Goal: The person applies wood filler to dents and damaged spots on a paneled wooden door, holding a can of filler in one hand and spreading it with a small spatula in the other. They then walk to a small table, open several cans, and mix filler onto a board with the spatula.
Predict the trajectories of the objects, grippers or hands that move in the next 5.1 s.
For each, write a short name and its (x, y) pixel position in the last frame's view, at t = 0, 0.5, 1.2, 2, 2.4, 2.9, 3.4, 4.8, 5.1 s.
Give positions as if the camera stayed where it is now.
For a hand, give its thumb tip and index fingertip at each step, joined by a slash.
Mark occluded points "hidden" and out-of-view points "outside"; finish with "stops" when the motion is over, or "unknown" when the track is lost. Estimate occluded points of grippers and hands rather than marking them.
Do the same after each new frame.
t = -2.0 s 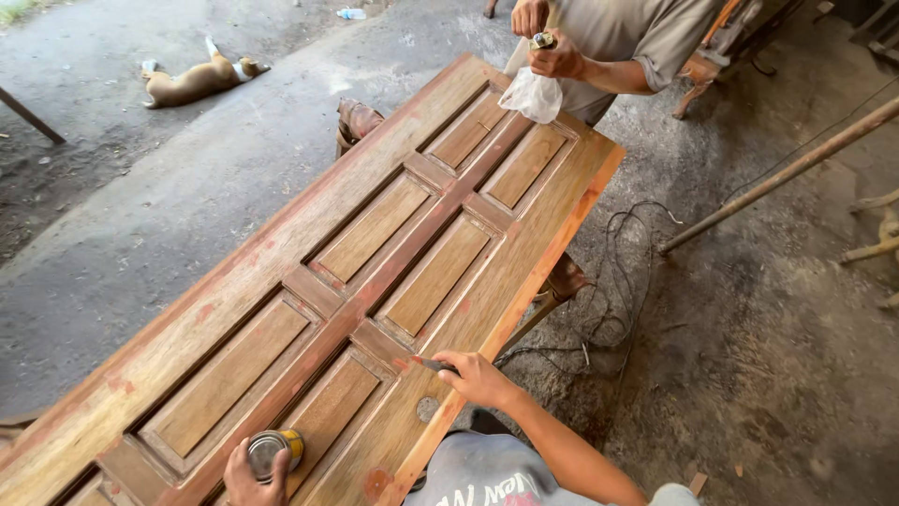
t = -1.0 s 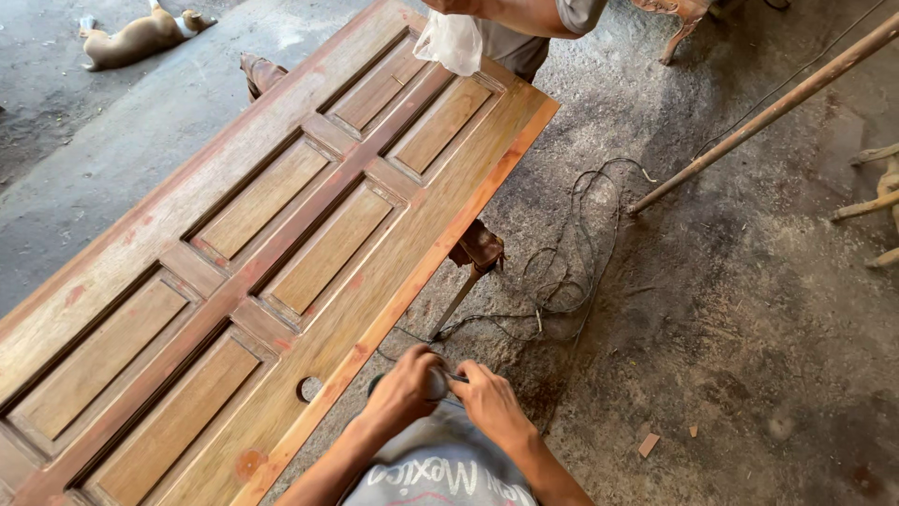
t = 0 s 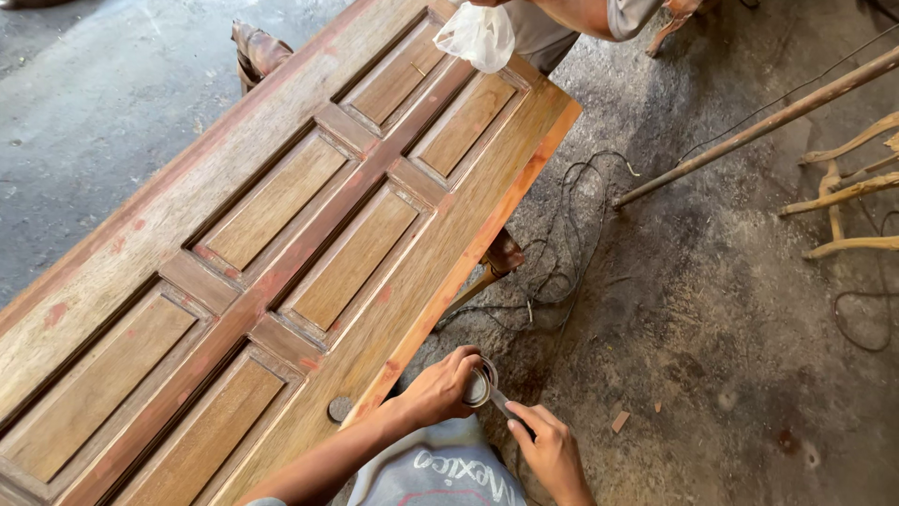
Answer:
small yellow filler can: (475, 384) (480, 398) (458, 373) (340, 294) (342, 297) (323, 295) (325, 292) hidden hidden
metal spatula with orange-stained tip: (507, 408) (502, 415) (502, 411) (524, 398) (515, 395) (502, 373) (614, 336) (669, 56) (688, 23)
left hand: (474, 406)/(478, 362) (476, 417)/(489, 376) (460, 404)/(466, 355) (367, 317)/(338, 274) (366, 314)/(334, 276) (329, 317)/(286, 270) (478, 272)/(461, 224) (664, 58)/(647, 35) (668, 30)/(661, 29)
right hand: (512, 420)/(511, 402) (497, 429)/(494, 410) (519, 433)/(516, 411) (537, 421)/(533, 397) (524, 414)/(521, 393) (515, 402)/(517, 380) (620, 358)/(625, 340) (684, 59)/(680, 66) (690, 18)/(685, 23)

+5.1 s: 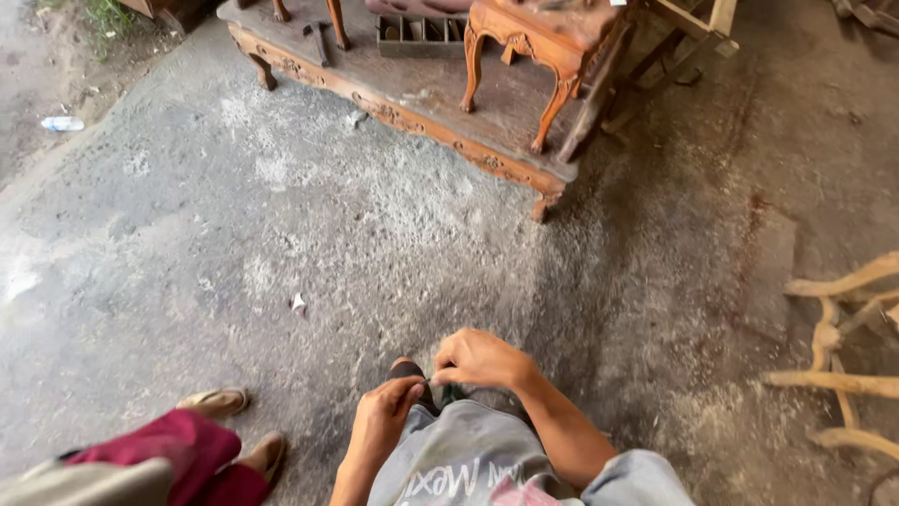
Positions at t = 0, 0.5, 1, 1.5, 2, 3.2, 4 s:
metal spatula with orange-stained tip: (464, 347) (523, 223) (626, 143) (628, 70) (654, 75) (646, 59) (639, 34)
round orange-stained mixing paddle: hidden outside outside (512, 29) outside stops
left hand: (420, 386)/(417, 376) (446, 214)/(426, 221) (519, 73)/(511, 66) (480, 87)/(473, 81) (550, 32)/(553, 1) (564, 43)/(581, 18) (560, 41)/(598, 13)
right hand: (440, 381)/(444, 373) (528, 227)/(531, 228) (618, 154)/(616, 150) (622, 79)/(622, 77) (636, 83)/(641, 82) (633, 51)/(637, 59) (624, 22)/(623, 27)

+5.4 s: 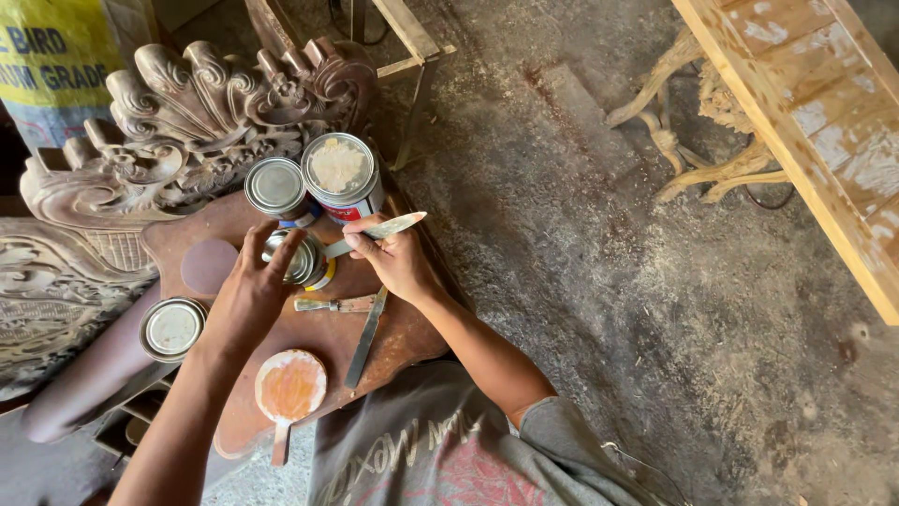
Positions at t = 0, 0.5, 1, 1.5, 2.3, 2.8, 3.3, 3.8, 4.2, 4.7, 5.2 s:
metal spatula with orange-stained tip: (375, 233) (437, 224) (410, 253) (374, 251) (406, 241) (347, 359) (364, 311) (376, 237) (390, 236) (379, 306) (358, 349)
round metal lid of yellow and black can: (291, 254) (250, 247) (270, 257) (285, 264) (265, 249) (262, 259) (255, 254) (275, 262) (279, 262) (269, 246) (284, 254)
left hand: (297, 289)/(302, 230) (277, 252)/(246, 223) (310, 257)/(280, 223) (332, 259)/(298, 222) (307, 238)/(284, 206) (336, 226)/(295, 190) (322, 219)/(294, 193) (342, 237)/(314, 199) (347, 238)/(320, 199) (326, 223)/(302, 193) (363, 224)/(317, 186)
right hand: (354, 237)/(349, 229) (440, 247)/(435, 232) (437, 264)/(429, 244) (403, 254)/(396, 249) (429, 248)/(417, 229) (380, 348)/(359, 345) (397, 308)/(375, 304) (398, 236)/(397, 233) (405, 244)/(392, 225) (408, 305)/(390, 288) (377, 347)/(364, 334)

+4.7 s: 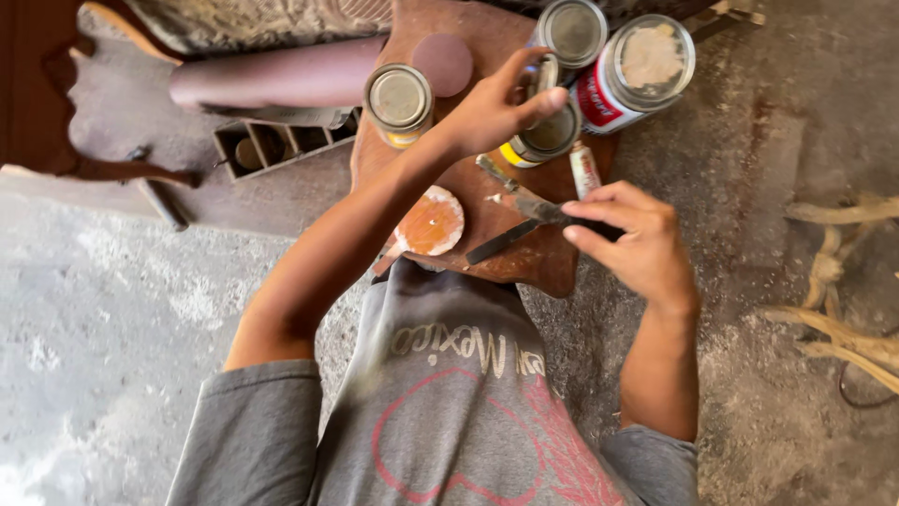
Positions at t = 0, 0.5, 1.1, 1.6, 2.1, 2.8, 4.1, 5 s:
metal spatula with orange-stained tip: (545, 211) (476, 229) (473, 244) (509, 248) (539, 229) hidden (636, 187) (613, 167)
yellow and black labeled can: (542, 131) (542, 131) (542, 131) (542, 131) (542, 131) (529, 120) (513, 66) (513, 66)
round metal lid of yellow and black can: (544, 84) (548, 102) (568, 123) (545, 120) (545, 120) (533, 110) (514, 53) (514, 53)
blue labeled can: (566, 37) (566, 37) (566, 37) (566, 37) (553, 37) (525, 9) (554, 138) (553, 139)
round metal lid of blue can: (573, 28) (573, 28) (573, 28) (573, 28) (566, 21) outside (577, 147) (577, 147)
left hand: (556, 100)/(544, 54) (583, 128)/(565, 58) (576, 164)/(574, 93) (568, 116)/(552, 65) (560, 60)/outside (493, 75)/outside (531, 172)/(537, 100) (529, 177)/(534, 106)
right hand: (569, 231)/(569, 204) (493, 240)/(491, 221) (490, 266)/(476, 246) (524, 271)/(516, 249) (551, 251)/(551, 228) (522, 165)/(518, 154) (628, 176)/(626, 168) (604, 158)/(598, 148)

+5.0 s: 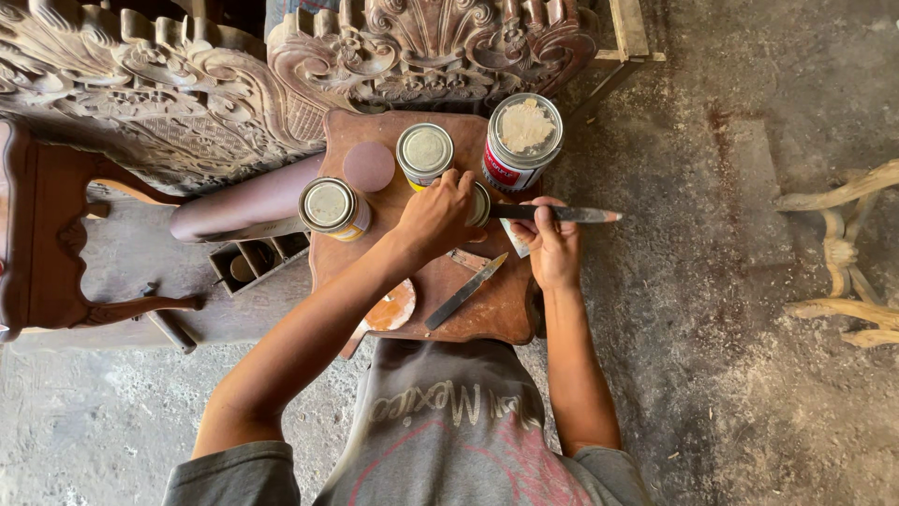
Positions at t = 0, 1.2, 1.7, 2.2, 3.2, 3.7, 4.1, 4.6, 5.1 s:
metal spatula with orange-stained tip: (553, 214) (608, 207) (578, 219) (557, 220) (566, 200) (564, 204) (568, 204) (574, 209) (563, 204)
blue labeled can: (472, 208) (478, 215) (480, 221) (480, 222) (480, 225) (482, 226) (477, 223) (468, 221) (471, 214)
left hand: (481, 239)/(468, 179) (491, 230)/(467, 186) (483, 251)/(476, 191) (485, 252)/(464, 195) (485, 255)/(464, 200) (486, 256)/(466, 204) (484, 251)/(457, 215) (464, 243)/(486, 196) (478, 240)/(452, 192)
right hand: (543, 208)/(536, 201) (580, 215)/(588, 210) (560, 208)/(560, 202) (529, 212)/(534, 206) (539, 200)/(537, 203) (547, 195)/(544, 198) (550, 203)/(545, 202) (555, 201)/(550, 204) (545, 197)/(541, 198)

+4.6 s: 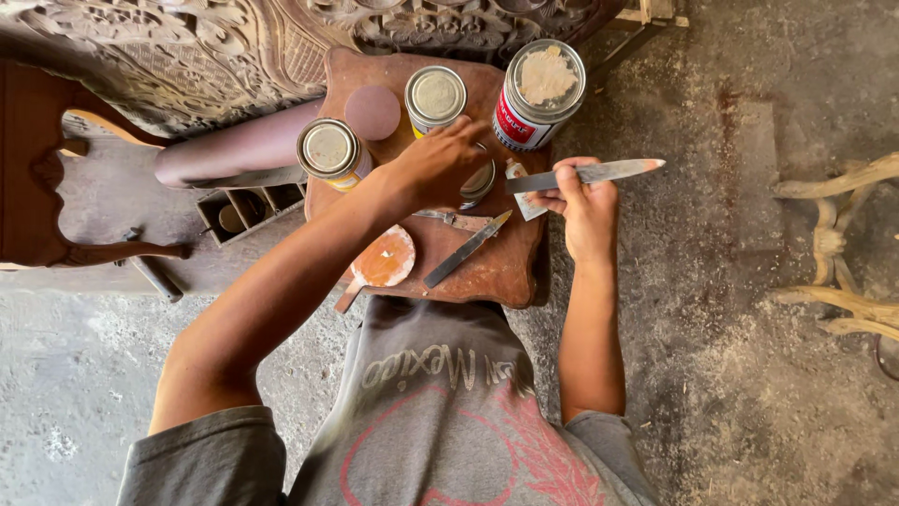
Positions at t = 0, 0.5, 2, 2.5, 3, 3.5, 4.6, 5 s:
metal spatula with orange-stained tip: (584, 174) (572, 169) (508, 178) (506, 172) (524, 174) (489, 251) (521, 201) (513, 173)
round metal lid of blue can: (476, 173) (476, 173) (362, 225) (320, 260) (313, 257) (319, 252) (334, 261) (333, 262)
left hand: (466, 203)/(493, 155) (481, 201)/(457, 148) (385, 259)/(371, 200) (347, 290)/(332, 239) (341, 288)/(327, 236) (345, 282)/(340, 239) (351, 287)/(356, 255) (347, 288)/(351, 252)
right hand: (565, 165)/(559, 167) (554, 160)/(550, 161) (544, 193)/(538, 170) (527, 175)/(536, 169) (540, 177)/(533, 156) (515, 261)/(504, 237) (545, 229)/(533, 216) (535, 175)/(545, 174)

